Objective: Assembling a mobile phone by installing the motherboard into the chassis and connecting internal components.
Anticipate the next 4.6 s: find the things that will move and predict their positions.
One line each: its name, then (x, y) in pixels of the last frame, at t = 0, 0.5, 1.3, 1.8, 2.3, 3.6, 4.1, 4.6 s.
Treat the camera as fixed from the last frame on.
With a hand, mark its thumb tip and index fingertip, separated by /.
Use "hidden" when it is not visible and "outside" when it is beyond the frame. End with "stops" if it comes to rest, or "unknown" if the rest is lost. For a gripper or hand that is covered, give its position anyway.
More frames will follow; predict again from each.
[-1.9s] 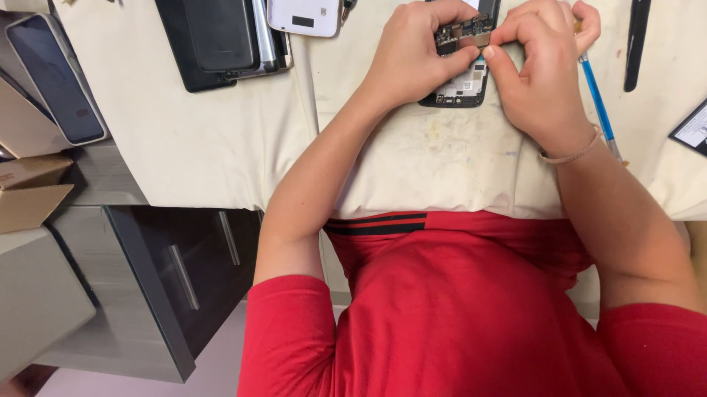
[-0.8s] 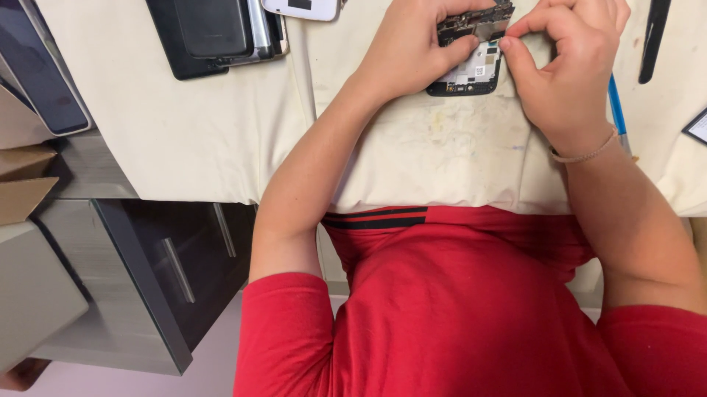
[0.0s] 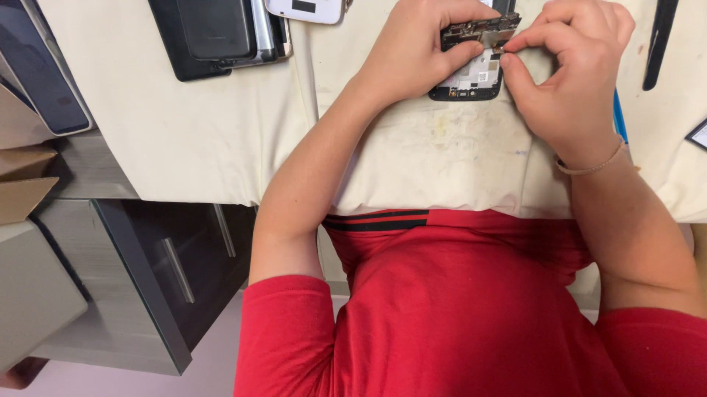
left hand: (478, 48)/(499, 20) (476, 49)/(501, 7) (481, 47)/(498, 21) (491, 44)/(496, 27) (496, 41)/(495, 18) (488, 41)/(502, 4) (485, 36)/(498, 10) (488, 47)/(495, 32)
right hand: (506, 53)/(512, 50) (510, 43)/(515, 49) (508, 37)/(515, 34) (508, 35)/(510, 35) (507, 37)/(511, 39) (511, 38)/(512, 44) (508, 40)/(509, 40) (513, 38)/(517, 46)

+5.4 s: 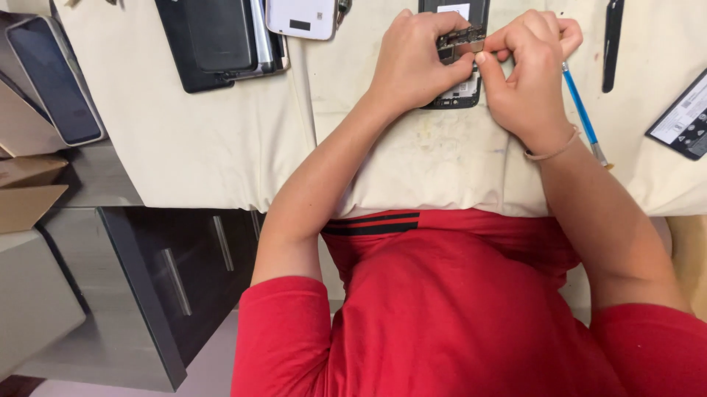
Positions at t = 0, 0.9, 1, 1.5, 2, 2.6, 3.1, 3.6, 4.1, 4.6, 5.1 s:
phone motherboard: (462, 44) (453, 38) (452, 38) (452, 32) (452, 31) (455, 33) (455, 39) (454, 41) (457, 37) stops
left hand: (470, 55)/(462, 52) (437, 21)/(434, 40) (434, 19)/(439, 35) (423, 11)/(407, 24) (420, 11)/(407, 24) (454, 38)/(460, 23) (454, 46)/(470, 15) (455, 44)/(462, 19) (456, 40)/(445, 41) (456, 39)/(443, 39) (462, 38)/(442, 45)
right hand: (484, 51)/(491, 56) (484, 52)/(497, 48) (484, 50)/(489, 50) (486, 54)/(473, 57) (488, 50)/(485, 55) (486, 51)/(492, 56) (476, 63)/(486, 66) (478, 60)/(489, 57) (487, 49)/(492, 51) (488, 46)/(499, 43) (491, 48)/(495, 51)

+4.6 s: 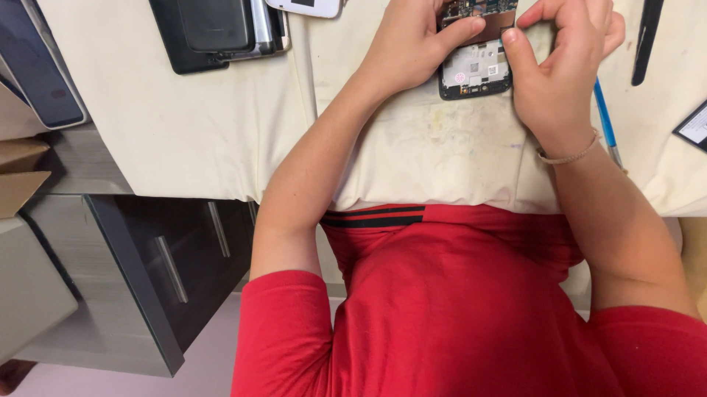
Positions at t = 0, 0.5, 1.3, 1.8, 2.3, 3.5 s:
left hand: (478, 21)/(463, 21) (484, 21)/(461, 27) (477, 24)/(478, 9) outside/(425, 17) outside/(431, 11) (455, 0)/(449, 8)
right hand: (513, 31)/(526, 27) (514, 32)/(519, 36) (516, 29)/(516, 28) (515, 35)/(512, 17) (516, 37)/(509, 29) (564, 19)/(535, 19)

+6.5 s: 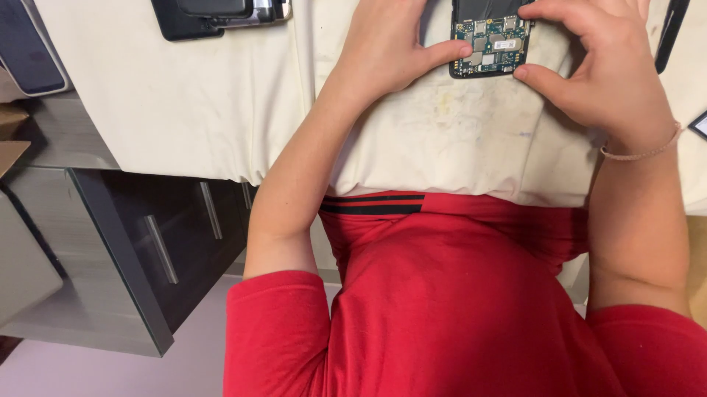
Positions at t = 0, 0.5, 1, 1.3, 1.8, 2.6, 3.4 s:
phone motherboard: (489, 46) (489, 46) (490, 42) (484, 44) (475, 44) (483, 29) outside
black phone chassis: (492, 20) (492, 17) (496, 11) (490, 7) (483, 1) outside hidden
right hand: (516, 65)/(525, 13) (500, 66)/(519, 15) (493, 68)/(540, 2) (481, 62)/(516, 32) (495, 23)/(522, 6) (514, 17)/outside outside

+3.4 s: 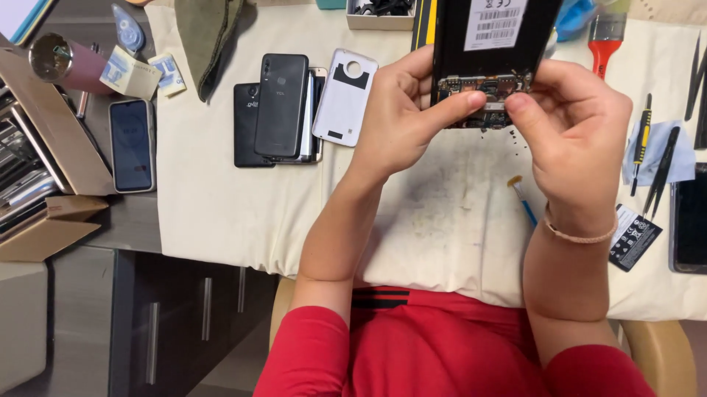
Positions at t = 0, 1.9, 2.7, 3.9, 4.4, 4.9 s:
phone motherboard: (483, 99) (451, 93) (501, 103) (513, 110) (513, 106) (511, 104)
black phone chassis: (493, 39) (474, 68) (488, 122) (498, 145) (504, 129) (494, 135)
left hand: (482, 97)/(477, 63) (421, 115)/(451, 68) (479, 105)/(483, 93) (494, 148)/(495, 129) (506, 129)/(503, 112) (485, 105)/(488, 114)
right hand: (510, 94)/(513, 66) (469, 123)/(544, 48) (522, 105)/(539, 83) (552, 120)/(542, 88) (557, 88)/(564, 79) (545, 85)/(549, 86)

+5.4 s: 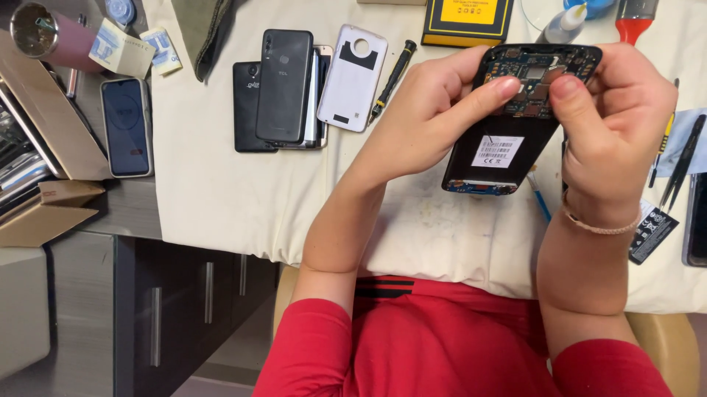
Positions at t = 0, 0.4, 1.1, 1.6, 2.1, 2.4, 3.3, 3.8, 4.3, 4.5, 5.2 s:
phone motherboard: (535, 84) (541, 96) (551, 103) (526, 77) (507, 99) (526, 78) (547, 68) (560, 62) (566, 79) (570, 87) (576, 98)
black phone chassis: (517, 119) (521, 124) (533, 125) (513, 113) (524, 116) (543, 96) (533, 103) (541, 104) (547, 119) (550, 126) (551, 131)
left hand: (514, 84)/(517, 92) (518, 81)/(501, 107) (523, 94)/(521, 104) (493, 56)/(489, 89) (513, 112)/(528, 90) (526, 85)/(530, 68) (525, 87)/(528, 72) (521, 97)/(527, 23) (509, 127)/(529, 44) (499, 129)/(529, 62) (511, 131)/(534, 80)
right hand: (558, 74)/(564, 70) (566, 87)/(574, 78) (586, 88)/(592, 74) (550, 92)/(566, 57) (539, 97)/(549, 81) (546, 87)/(567, 66) (544, 73)/(563, 55) (554, 69)/(572, 50) (567, 87)/(586, 60) (573, 95)/(595, 66) (570, 106)/(598, 81)

